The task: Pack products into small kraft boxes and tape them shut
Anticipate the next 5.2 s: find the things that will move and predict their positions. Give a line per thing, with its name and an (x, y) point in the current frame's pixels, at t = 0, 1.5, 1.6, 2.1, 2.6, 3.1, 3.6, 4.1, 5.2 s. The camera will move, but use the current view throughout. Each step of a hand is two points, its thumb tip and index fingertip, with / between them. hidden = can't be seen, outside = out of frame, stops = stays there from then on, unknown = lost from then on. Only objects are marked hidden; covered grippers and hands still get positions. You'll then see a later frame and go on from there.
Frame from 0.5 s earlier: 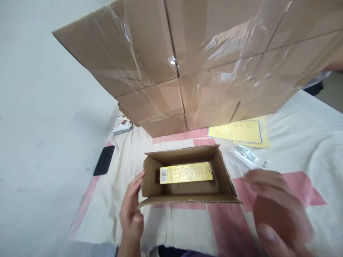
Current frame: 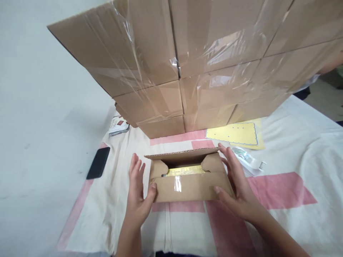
left hand: (153, 181)/(142, 160) (191, 197)/(190, 169) (194, 194)/(190, 168) (198, 195)/(192, 169) (196, 195)/(192, 169) (197, 196)/(193, 169) (196, 194)/(192, 168) stops
right hand: (216, 184)/(227, 150) (217, 181)/(208, 172) (218, 185)/(208, 172) (264, 155)/(257, 162) (251, 155)/(256, 164) (259, 157)/(265, 165) (263, 159)/(271, 167) (267, 159)/(272, 169) (269, 158)/(286, 161)

